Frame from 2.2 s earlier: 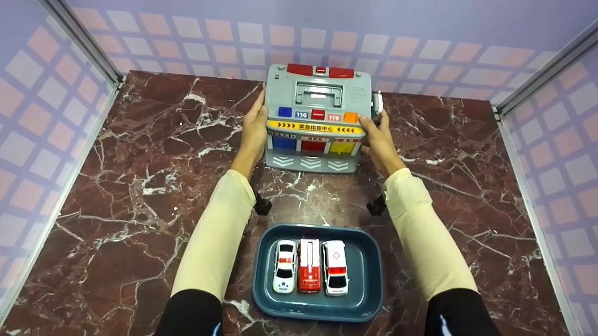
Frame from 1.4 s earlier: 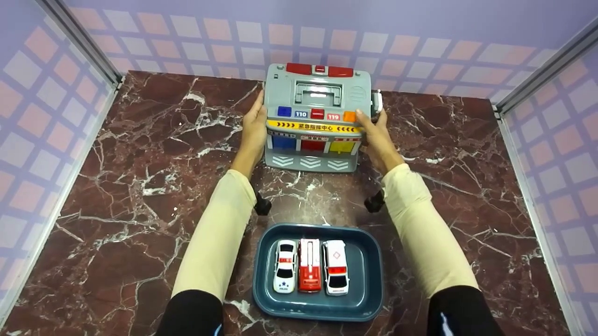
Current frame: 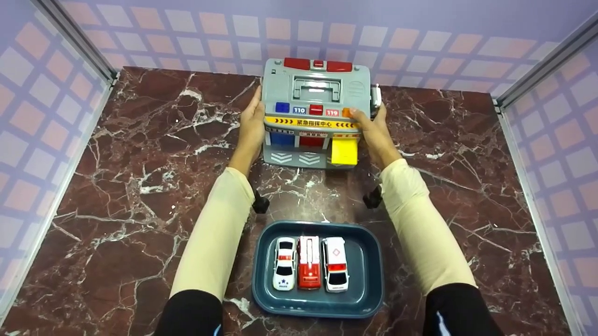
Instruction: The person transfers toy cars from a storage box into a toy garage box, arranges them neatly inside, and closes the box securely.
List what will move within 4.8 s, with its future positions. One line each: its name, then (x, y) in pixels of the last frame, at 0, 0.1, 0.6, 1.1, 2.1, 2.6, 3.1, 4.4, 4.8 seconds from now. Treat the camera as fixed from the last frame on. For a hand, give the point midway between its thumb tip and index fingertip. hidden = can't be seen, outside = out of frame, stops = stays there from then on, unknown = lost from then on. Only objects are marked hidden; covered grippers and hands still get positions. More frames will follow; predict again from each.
right hand: (363, 102) (364, 102) (370, 104) (380, 130) (361, 183) (355, 210) (351, 223) (336, 244) (335, 246)

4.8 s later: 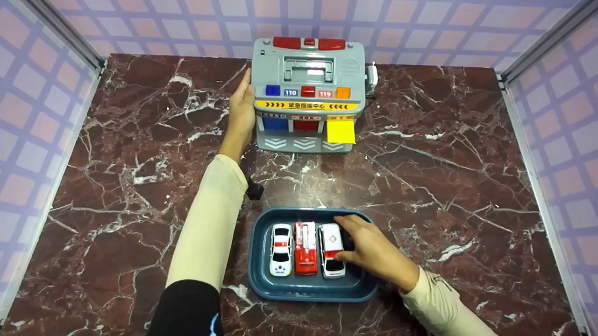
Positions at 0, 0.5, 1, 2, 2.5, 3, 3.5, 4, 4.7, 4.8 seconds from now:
white toy ambulance: (332, 250) (331, 252) (333, 253) (330, 255) (334, 252) (339, 242) (343, 235) (345, 228) (347, 221) (348, 220)
right hand: (332, 231) (332, 238) (335, 243) (329, 244) (332, 241) (339, 229) (341, 222) (344, 215) (346, 207) (347, 206)

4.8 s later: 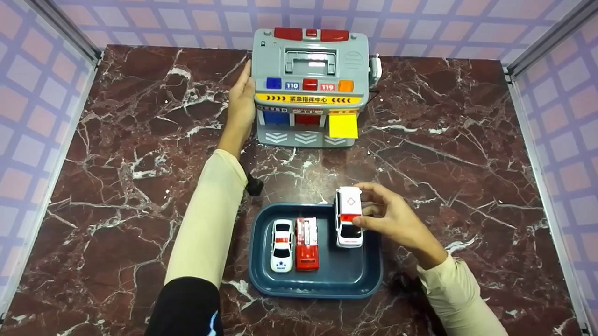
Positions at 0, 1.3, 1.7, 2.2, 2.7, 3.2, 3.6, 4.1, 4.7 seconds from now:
white toy ambulance: (349, 217) (355, 196) (356, 193) (355, 188) (355, 185) (354, 181) (353, 178) (351, 175) (347, 171)
right hand: (349, 202) (357, 182) (357, 178) (357, 174) (356, 170) (356, 167) (354, 164) (351, 160) (347, 156)

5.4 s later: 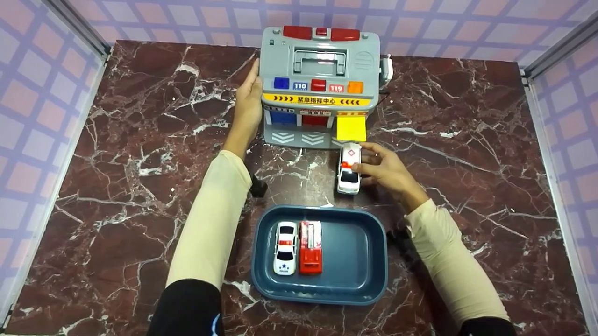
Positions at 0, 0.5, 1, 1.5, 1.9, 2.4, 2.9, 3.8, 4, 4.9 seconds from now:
white toy ambulance: (349, 168) (347, 165) (346, 161) (345, 160) (345, 157) (343, 157) (344, 155) (347, 152) stops
right hand: (350, 153) (349, 150) (347, 146) (345, 145) (344, 143) (342, 143) (343, 142) (347, 139) (349, 138) (352, 133)

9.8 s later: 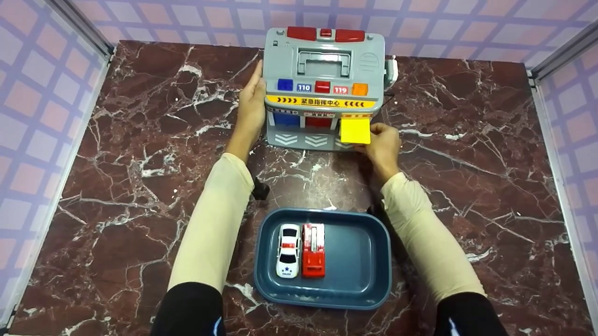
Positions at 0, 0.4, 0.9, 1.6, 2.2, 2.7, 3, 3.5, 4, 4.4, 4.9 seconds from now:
right hand: (358, 129) (357, 127) (357, 124) (355, 126) (380, 106) (354, 102) (351, 104) (351, 105) (355, 101) (357, 97) (359, 95)

